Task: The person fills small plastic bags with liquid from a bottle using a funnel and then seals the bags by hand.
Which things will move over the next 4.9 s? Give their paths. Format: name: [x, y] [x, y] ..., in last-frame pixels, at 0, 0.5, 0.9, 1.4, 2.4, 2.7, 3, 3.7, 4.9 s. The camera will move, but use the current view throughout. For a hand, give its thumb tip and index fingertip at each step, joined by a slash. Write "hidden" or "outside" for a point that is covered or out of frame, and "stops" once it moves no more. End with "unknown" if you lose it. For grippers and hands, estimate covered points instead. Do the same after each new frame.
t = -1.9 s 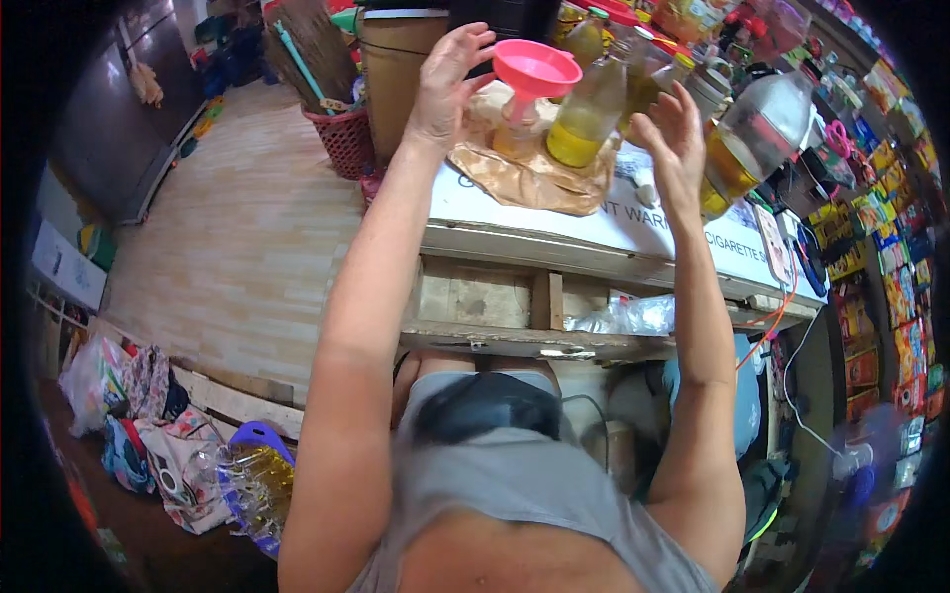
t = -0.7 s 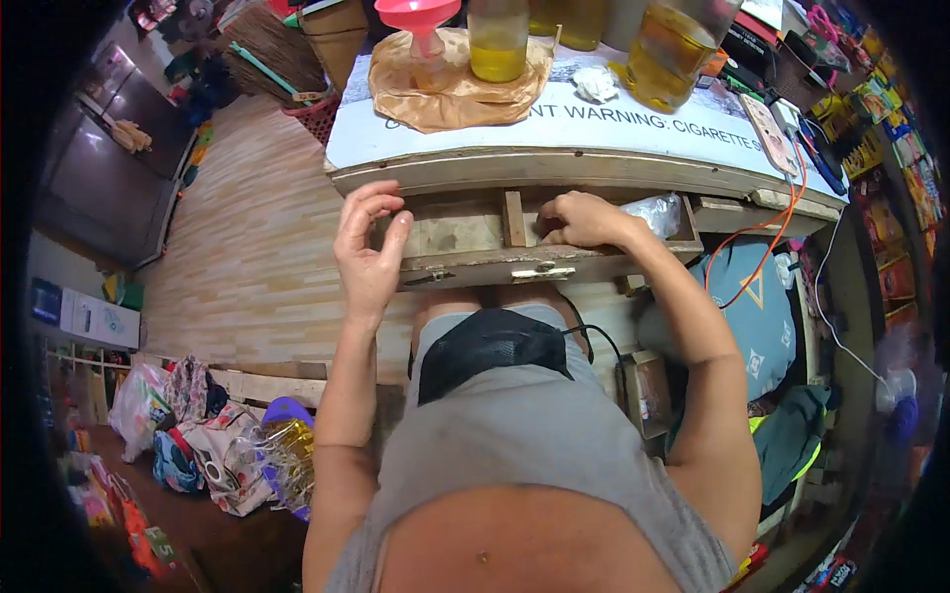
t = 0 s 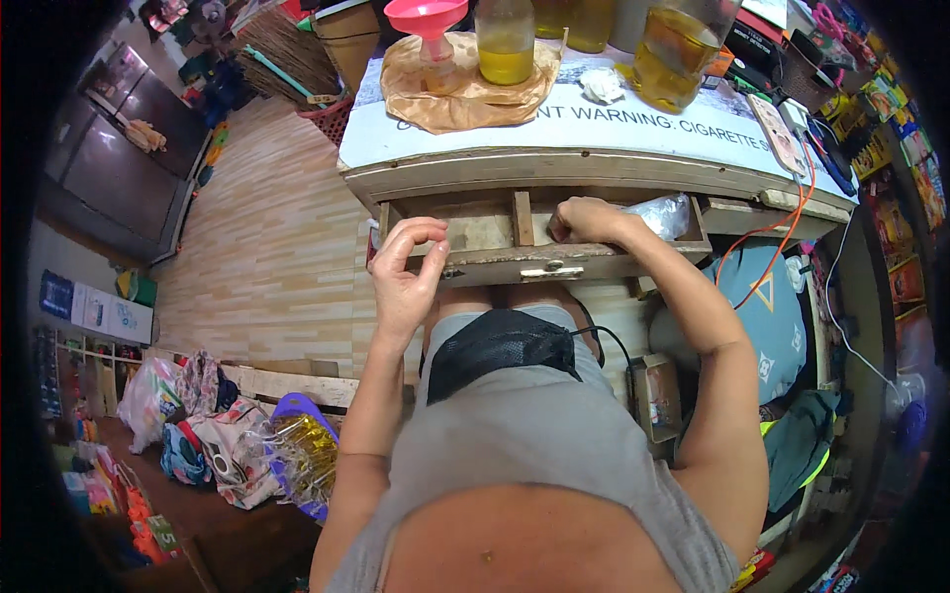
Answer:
small clear plastic bag: hidden hidden hidden hidden [579, 229] [584, 229] [587, 231] [566, 220] [495, 217]
left hand: [442, 244]/[439, 237] [479, 253]/[478, 245] [497, 258]/[496, 250] [484, 263]/[482, 254] [509, 249]/[509, 240] [571, 218]/[574, 203] [574, 214]/[575, 200] [551, 198]/[549, 193] [476, 191]/[468, 177]
right hand: [567, 243]/[564, 237] [585, 218]/[588, 213] [574, 234]/[571, 226] [571, 224]/[572, 220] [581, 215]/[584, 211] [581, 217]/[576, 206] [580, 221]/[576, 208] [588, 228]/[578, 220] [525, 216]/[532, 200]

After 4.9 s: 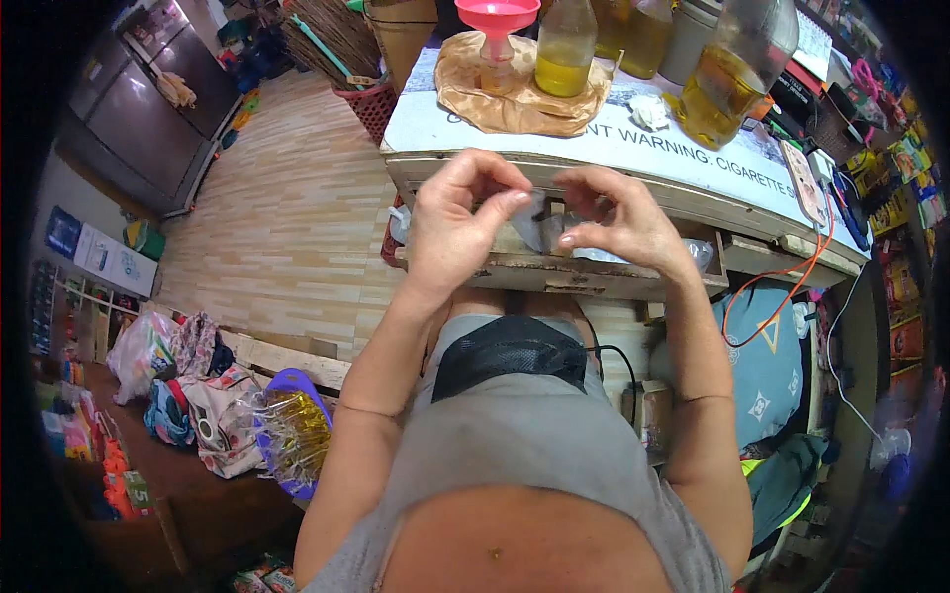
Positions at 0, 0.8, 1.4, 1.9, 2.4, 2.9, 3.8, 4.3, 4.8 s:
pink plastic funnel: [497, 16] [497, 16] [497, 16] [497, 16] [507, 4] outside [534, 109] [515, 129] [465, 156]
small clear plastic bag: [536, 222] [471, 202] [474, 187] [460, 208] [451, 208] [457, 208] [471, 187] [470, 206] [464, 235]
left hand: [523, 194]/[518, 179] [471, 184]/[472, 180] [485, 195]/[479, 190] [473, 188]/[458, 183] [467, 192]/[451, 187] [470, 191]/[455, 187] [481, 190]/[469, 184] [489, 200]/[481, 183] [473, 194]/[474, 178]
right hand: [563, 226]/[571, 211] [499, 196]/[504, 157] [491, 187]/[500, 175] [521, 66]/[524, 39] [537, 27]/[534, 4] [548, 27]/[550, 10] [559, 159]/[574, 140] [548, 173]/[561, 152] [504, 167]/[500, 116]

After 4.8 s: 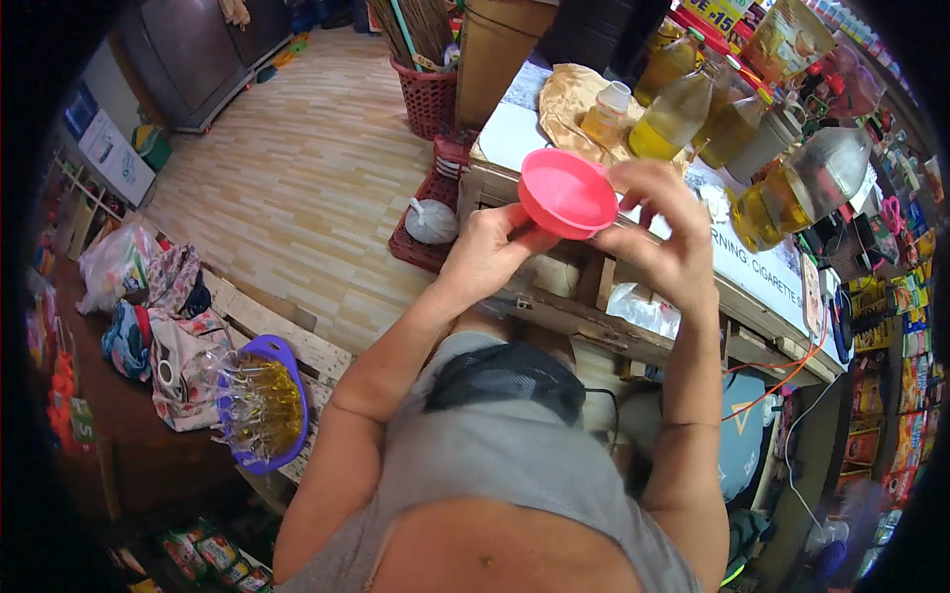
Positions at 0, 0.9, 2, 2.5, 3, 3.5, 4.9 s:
pink plastic funnel: [566, 196] [548, 172] [579, 202] stops
small clear plastic bottle: [606, 116] [615, 108] [643, 163] [639, 150] [664, 127] [662, 116] [637, 138]
left hand: [552, 232]/[554, 215] [537, 212]/[535, 192] [567, 237]/[561, 216] [564, 241]/[560, 220] stops
right hand: [607, 224]/[620, 176] [601, 118]/[635, 80] [648, 171]/[636, 139] [640, 170]/[618, 145] [667, 148]/[643, 116] [699, 130]/[633, 97] [640, 153]/[612, 130]

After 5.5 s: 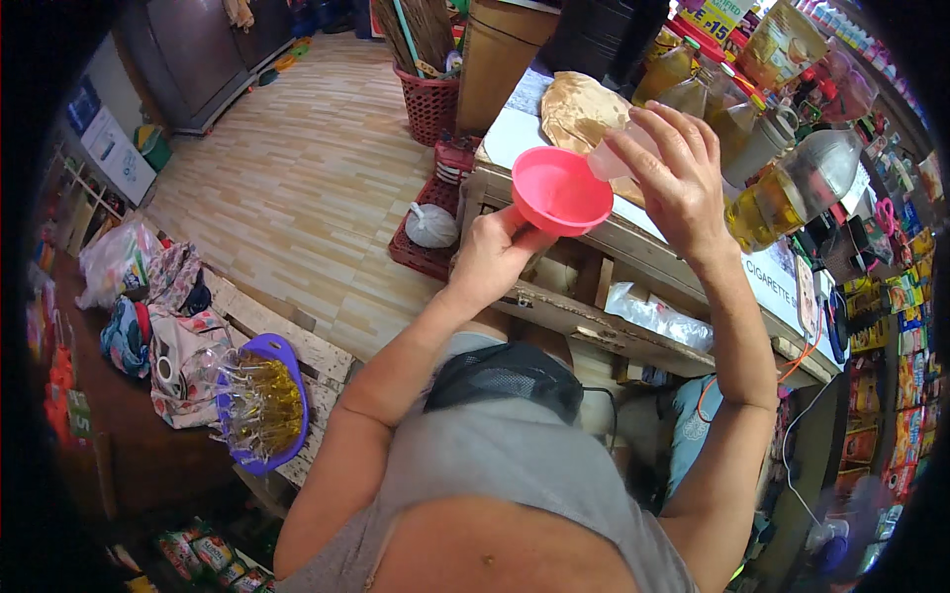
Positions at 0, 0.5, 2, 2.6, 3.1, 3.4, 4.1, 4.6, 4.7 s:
pink plastic funnel: [560, 193] [530, 147] [598, 146] [647, 69] [627, 74] stops
small clear plastic bottle: [623, 151] [620, 116] [606, 121] stops
small clear plastic bag: [531, 267] [512, 245] [526, 250] [531, 243] [533, 236] [538, 237] [574, 248] [575, 253] [590, 260]
left hand: [555, 230]/[552, 211] [534, 194]/[537, 176] [550, 205]/[553, 208] [546, 211]/[550, 200] [556, 204]/[554, 186] [568, 201]/[563, 176] [587, 224]/[590, 220] [617, 217]/[626, 208] [634, 211]/[643, 212]
right hand: [635, 163]/[611, 134] [607, 120]/[627, 89] [624, 176]/[632, 166] [649, 97]/[665, 92] [633, 105]/[650, 81] [622, 155]/[640, 123] [609, 182]/[619, 187] [629, 177]/[641, 186] [628, 181]/[637, 190]

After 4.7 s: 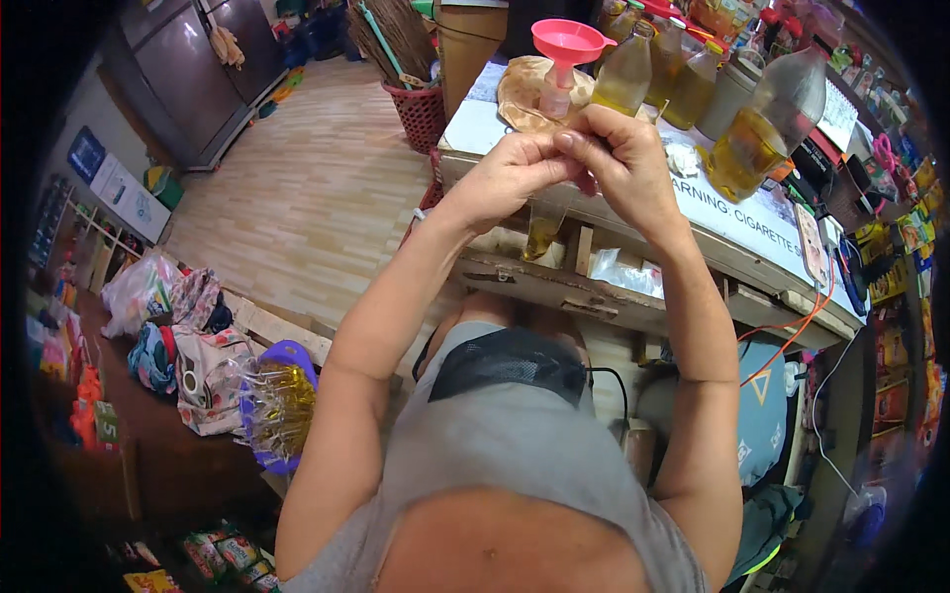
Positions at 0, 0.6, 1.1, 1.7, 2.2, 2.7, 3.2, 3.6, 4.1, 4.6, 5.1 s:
small clear plastic bag: [545, 219] [559, 222] [553, 233] [555, 232] [545, 244] [537, 254] [555, 238] [535, 259] [541, 196] [540, 239] [535, 246]
left hand: [579, 165]/[593, 166] [579, 196]/[577, 212] [581, 194]/[588, 196] [575, 201]/[570, 230] [566, 205]/[562, 235] [556, 214]/[555, 240] [580, 201]/[576, 228] [547, 228]/[552, 250] [525, 150]/[536, 173] [538, 180]/[533, 210] [527, 187]/[523, 221]
right hand: [564, 137]/[578, 144] [615, 113]/[627, 130] [567, 143]/[579, 157] [610, 129]/[630, 149] [608, 130]/[625, 152] [594, 138]/[599, 162] [615, 136]/[623, 155] [725, 124]/[717, 129] [538, 237]/[563, 199] [553, 271]/[519, 232] [558, 269]/[517, 252]

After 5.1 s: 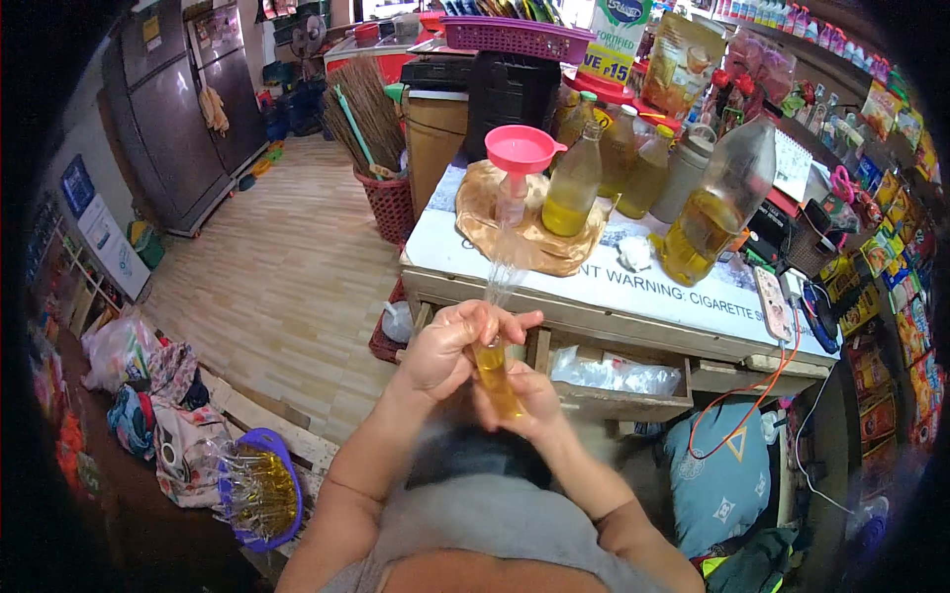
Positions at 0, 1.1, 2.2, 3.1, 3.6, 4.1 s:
small clear plastic bag: [491, 363] [475, 353] [468, 366] [465, 363] [464, 402] [536, 368]
left hand: [480, 312]/[478, 343] [473, 317]/[469, 343] [456, 311]/[453, 340] [455, 305]/[459, 332] [495, 365]/[497, 387] [524, 360]/[522, 347]
right hand: [515, 382]/[476, 365] [478, 383]/[473, 353] [482, 393]/[457, 380] [485, 384]/[470, 362] [540, 377]/[534, 380] [581, 395]/[567, 434]

